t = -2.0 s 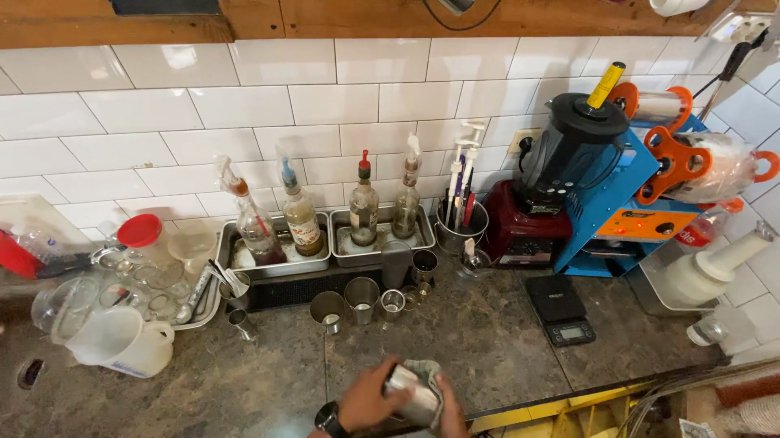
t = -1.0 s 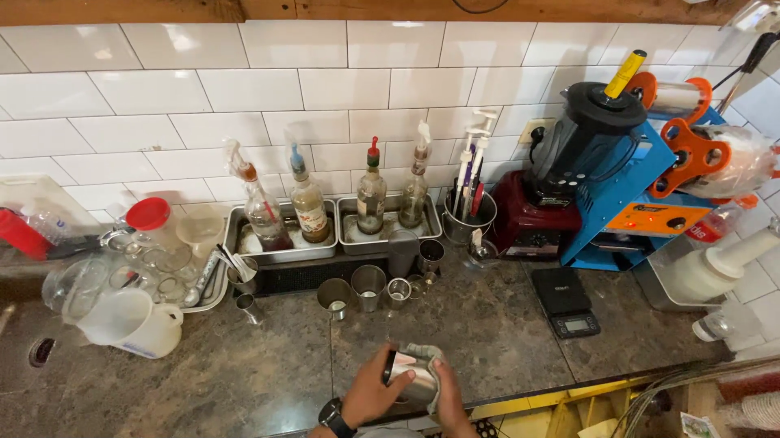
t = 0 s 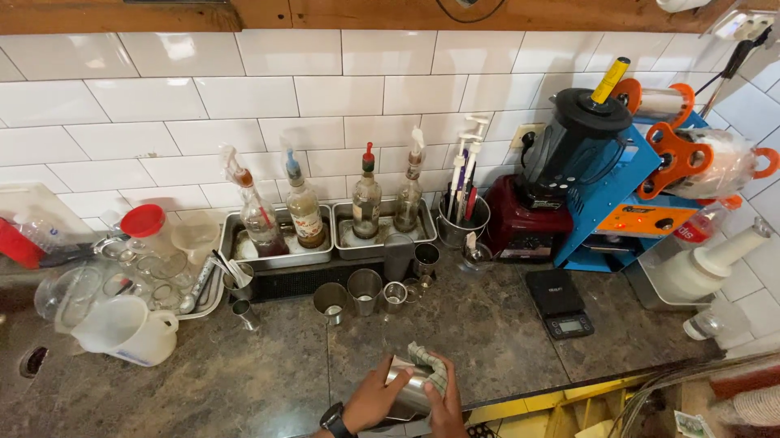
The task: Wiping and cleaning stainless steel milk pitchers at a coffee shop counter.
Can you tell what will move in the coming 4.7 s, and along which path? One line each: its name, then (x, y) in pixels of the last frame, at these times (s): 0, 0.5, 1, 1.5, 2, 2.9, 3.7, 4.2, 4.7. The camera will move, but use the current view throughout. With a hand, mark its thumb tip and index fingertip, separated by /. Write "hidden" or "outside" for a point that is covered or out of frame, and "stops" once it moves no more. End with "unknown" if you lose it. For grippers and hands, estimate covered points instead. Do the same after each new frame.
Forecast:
stainless steel milk pitcher: (409, 382) (413, 386) (418, 390) (421, 394) (413, 399) (394, 398) (388, 384) (399, 382) (410, 386)
gray-green cleaning cloth: (429, 364) (431, 366) (434, 371) (439, 381) (434, 386) (416, 382) (410, 368) (415, 362) (424, 364)
left hand: (408, 373)/(394, 359) (409, 375)/(400, 378) (409, 377)/(406, 377) (422, 407)/(411, 371) (411, 399)/(401, 387) (391, 395)/(377, 377) (388, 378)/(374, 366) (399, 393)/(389, 362) (410, 401)/(402, 368)
right hand: (427, 379)/(428, 354) (433, 378)/(429, 354) (442, 381)/(434, 360) (456, 386)/(433, 376) (451, 392)/(431, 379) (408, 401)/(421, 374) (401, 384)/(407, 357) (428, 367)/(410, 358) (433, 370)/(416, 355)

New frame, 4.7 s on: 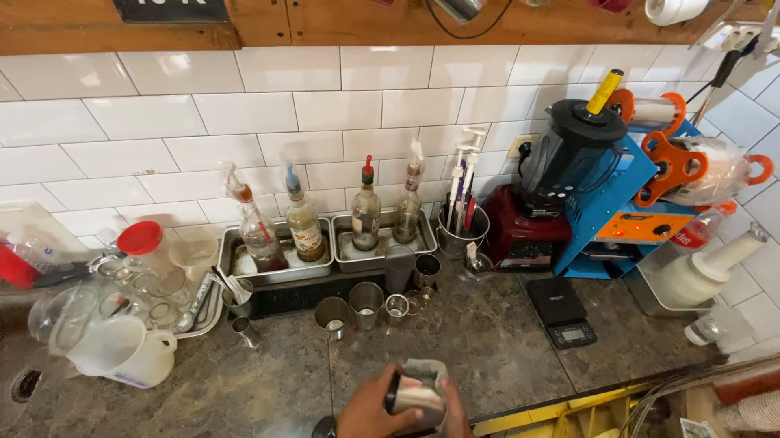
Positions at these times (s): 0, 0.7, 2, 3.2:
stainless steel milk pitcher: (416, 397) (402, 358) (390, 393) (387, 398)
gray-green cleaning cloth: (429, 374) (425, 381) (420, 394) (416, 401)
left hand: (417, 412)/(407, 378) (397, 361)/(372, 353) (399, 418)/(383, 376) (393, 407)/(379, 383)
right hand: (438, 380)/(420, 364) (439, 366)/(444, 355) (412, 401)/(421, 378) (409, 404)/(411, 387)

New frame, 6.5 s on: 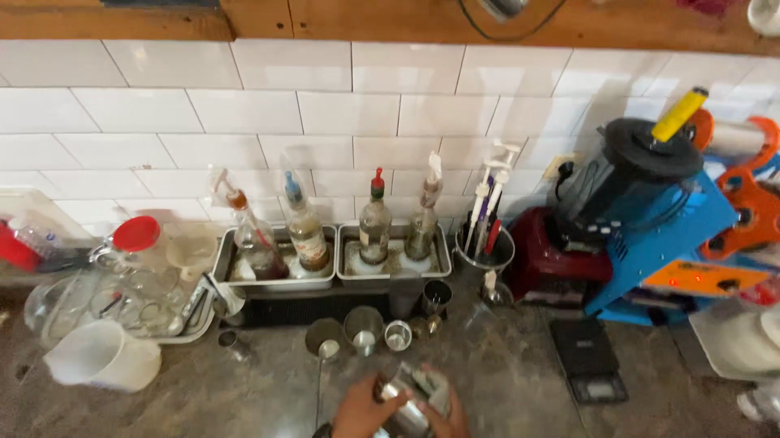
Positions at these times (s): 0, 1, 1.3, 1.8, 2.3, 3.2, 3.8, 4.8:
stainless steel milk pitcher: (405, 402) (367, 435) outside (283, 395) (291, 336) (282, 347) stops
gray-green cleaning cloth: (429, 386) (394, 436) outside outside outside outside outside outside
tall steel shaker tin: (325, 339) (325, 339) (325, 339) (325, 339) (325, 339) (325, 339) (313, 368) outside
left hand: (407, 396)/(384, 394) outside/(370, 407) outside/(356, 405) (301, 401)/(272, 372) (304, 349)/(286, 318) (333, 358)/(317, 316) (329, 386)/(306, 341) outside/(365, 435)
right hand: (420, 401)/(425, 371) outside/(390, 408) outside/(379, 435) outside outside outside outside outside

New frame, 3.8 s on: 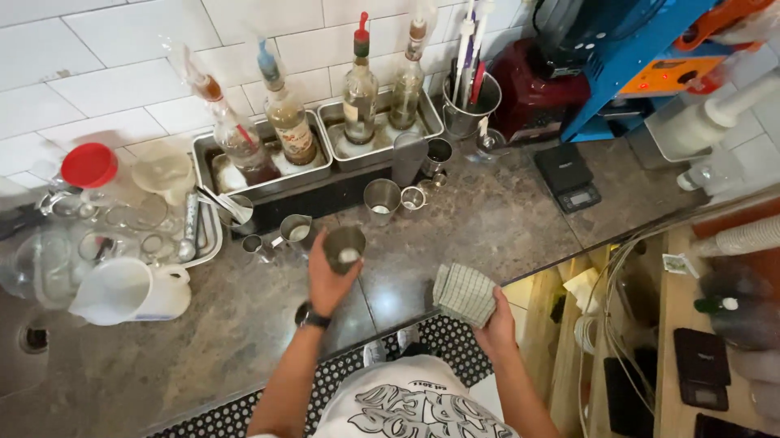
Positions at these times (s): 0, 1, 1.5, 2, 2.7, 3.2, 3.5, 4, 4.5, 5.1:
gray-green cleaning cloth: (464, 293) (441, 323) (450, 306) (469, 283) (456, 286) (464, 269) (451, 273) stops
tall steel shaker tin: (345, 248) (411, 316) (438, 285) (463, 269) (456, 266) (456, 269) (438, 268) stops
left hand: (360, 263)/(324, 231) (423, 329)/(412, 284) (443, 283)/(417, 256) (479, 277)/(425, 234) (463, 268)/(437, 237) (490, 283)/(456, 236) (454, 267)/(433, 235) (446, 255)/(425, 231) stops
right hand: (498, 290)/(478, 280) (455, 307)/(425, 295) (457, 290)/(445, 268) (472, 275)/(468, 247) (469, 267)/(450, 246) (472, 258)/(440, 252) (454, 259)/(430, 258) (445, 264)/(424, 261) (450, 262)/(426, 266) (451, 263)/(429, 260)

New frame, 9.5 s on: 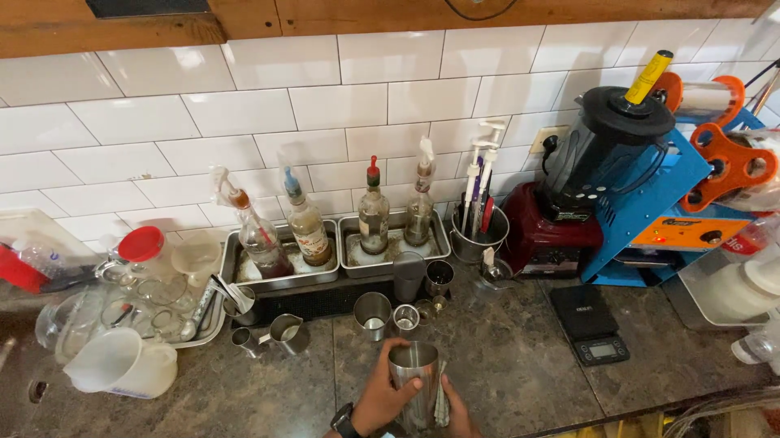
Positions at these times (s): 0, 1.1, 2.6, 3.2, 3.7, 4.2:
gray-green cleaning cloth: (441, 394) (465, 393) (409, 430) (420, 426) (416, 428) (418, 433)
tall steel shaker tin: (414, 381) (429, 394) outside outside (373, 435) (381, 433)
left hand: (423, 378)/(408, 341) (434, 414)/(418, 372) outside/(355, 422) outside/(360, 413) outside/(364, 412) outside/(373, 414)
right hand: (447, 376)/(420, 370) (466, 399)/(479, 380) (394, 436)/(411, 406) (419, 426)/(424, 409) outside/(412, 403) (427, 411)/(401, 408)

